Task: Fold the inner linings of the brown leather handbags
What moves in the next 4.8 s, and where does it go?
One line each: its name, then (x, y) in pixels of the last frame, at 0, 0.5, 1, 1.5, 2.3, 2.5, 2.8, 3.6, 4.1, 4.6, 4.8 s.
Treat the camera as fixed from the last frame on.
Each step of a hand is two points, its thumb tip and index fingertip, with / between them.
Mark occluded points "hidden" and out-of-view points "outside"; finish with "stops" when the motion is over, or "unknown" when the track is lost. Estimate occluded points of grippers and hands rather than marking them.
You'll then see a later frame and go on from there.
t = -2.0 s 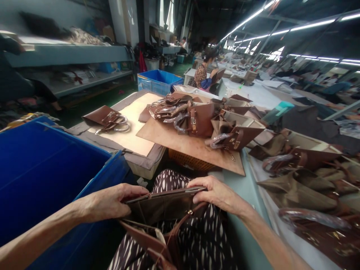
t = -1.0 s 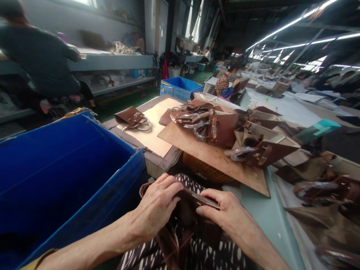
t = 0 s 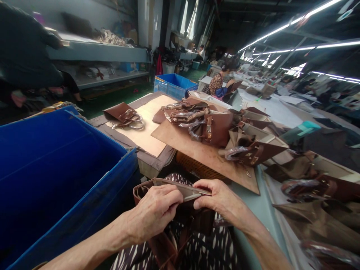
brown leather handbag: (175, 222) (175, 221) (175, 220) (176, 219) (178, 218) (179, 218) (180, 217) (183, 224) (197, 238) (203, 242) (202, 239)
left hand: (174, 202)/(180, 209) (171, 205)/(193, 206) (175, 206)/(188, 212) (180, 191)/(179, 197) (173, 183)/(173, 188) (174, 182)/(173, 187) (174, 182)/(175, 186) (177, 192)/(177, 196) (196, 210)/(195, 218) (200, 210)/(201, 217) (199, 207)/(200, 213)
right hand: (196, 205)/(192, 198) (195, 206)/(192, 197) (197, 199)/(193, 201) (196, 188)/(193, 194) (198, 187)/(198, 195) (199, 188)/(196, 193) (201, 189)/(197, 192) (206, 199)/(202, 197) (227, 223)/(220, 218) (226, 213)/(225, 223) (224, 210)/(227, 222)

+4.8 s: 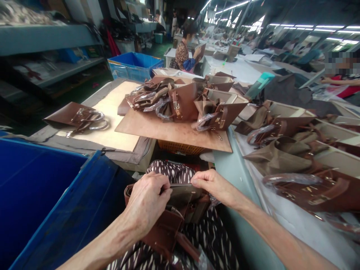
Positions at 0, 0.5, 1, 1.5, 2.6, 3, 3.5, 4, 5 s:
brown leather handbag: (170, 220) (168, 217) (168, 216) (167, 218) (163, 221) (163, 222) (162, 224) (155, 225) (154, 226)
left hand: (165, 190)/(166, 196) (162, 186)/(166, 191) (163, 187)/(166, 192) (163, 187)/(167, 192) (154, 186)/(156, 194) (152, 188)/(155, 194) (148, 193)/(154, 191) (124, 206)/(140, 199) (128, 204)/(140, 202)
right hand: (191, 182)/(196, 192) (192, 182)/(189, 190) (192, 188)/(188, 192) (187, 185)/(185, 190) (175, 184)/(173, 186) (171, 184)/(173, 190) (166, 185)/(162, 187) (164, 185)/(165, 193) (151, 190)/(155, 193)

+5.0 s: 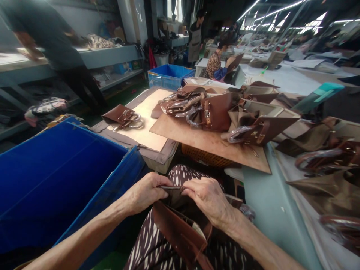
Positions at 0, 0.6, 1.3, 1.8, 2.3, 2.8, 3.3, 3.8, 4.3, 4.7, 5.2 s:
brown leather handbag: (186, 225) (184, 225) (183, 224) (183, 225) (183, 226) (184, 229) (209, 218) (190, 227) (186, 229) (190, 225) (192, 224)
left hand: (164, 197)/(173, 198) (167, 192)/(173, 198) (163, 191)/(163, 195) (161, 190)/(161, 199) (156, 194)/(162, 186) (157, 199)/(164, 187) (197, 191)/(190, 160) (159, 202)/(172, 195) (171, 201)/(176, 185) (187, 193)/(194, 197) (192, 187)/(194, 194)
right hand: (183, 191)/(186, 195) (182, 189)/(185, 192) (176, 187)/(177, 193) (173, 191)/(175, 192) (168, 189)/(172, 197) (173, 197)/(170, 200) (221, 163)/(223, 167) (221, 203)/(234, 214) (208, 202)/(212, 210) (208, 200)/(213, 210) (208, 201)/(205, 202)

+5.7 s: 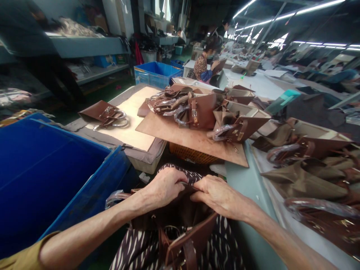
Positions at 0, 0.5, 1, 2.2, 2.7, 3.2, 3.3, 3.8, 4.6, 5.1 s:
brown leather handbag: (178, 222) (175, 222) (172, 223) (171, 220) (171, 219) (172, 218) (172, 217) (175, 213) (178, 216) (179, 216)
left hand: (180, 186)/(186, 190) (178, 187)/(182, 193) (178, 187)/(179, 194) (143, 188)/(147, 192) (141, 193)/(146, 191) (144, 194)/(149, 195) (145, 194)/(152, 195) (153, 188)/(160, 189) (164, 186)/(165, 194) (162, 188)/(160, 192)
right hand: (193, 199)/(192, 200) (189, 192)/(190, 197) (185, 185)/(187, 194) (186, 186)/(197, 197) (185, 185)/(196, 196) (185, 184)/(197, 194) (184, 184)/(197, 193) (185, 183)/(195, 193) (187, 187)/(193, 197) (189, 188)/(197, 198)

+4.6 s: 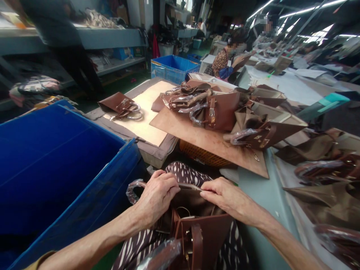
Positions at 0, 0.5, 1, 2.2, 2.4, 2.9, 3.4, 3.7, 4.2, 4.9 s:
brown leather handbag: (192, 221) (193, 222) (194, 221) (184, 225) (180, 224) (178, 224) (178, 225) (177, 223) (177, 224) (177, 227)
left hand: (178, 186)/(178, 195) (176, 188)/(174, 192) (175, 186)/(175, 192) (188, 193)/(188, 199) (186, 192)/(185, 198) (187, 193)/(188, 199) (169, 202)/(174, 196) (159, 204)/(165, 196) (165, 193)/(163, 202) (167, 194)/(161, 210)
right hand: (203, 192)/(209, 204) (205, 194)/(214, 206) (205, 193)/(212, 206) (202, 191)/(200, 198) (199, 187)/(194, 193) (192, 193)/(188, 192) (188, 193)/(186, 198) (188, 190)/(190, 197) (188, 191)/(192, 199) (180, 189)/(191, 203)

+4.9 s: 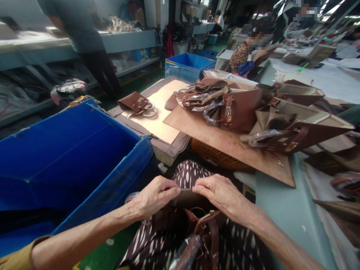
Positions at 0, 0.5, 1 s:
brown leather handbag: (190, 223) (186, 222) (183, 223)
left hand: (181, 190)/(175, 204) (181, 186)/(172, 201) (168, 191)/(167, 200)
right hand: (194, 186)/(204, 202) (181, 188)/(189, 201) (181, 188)/(189, 202)

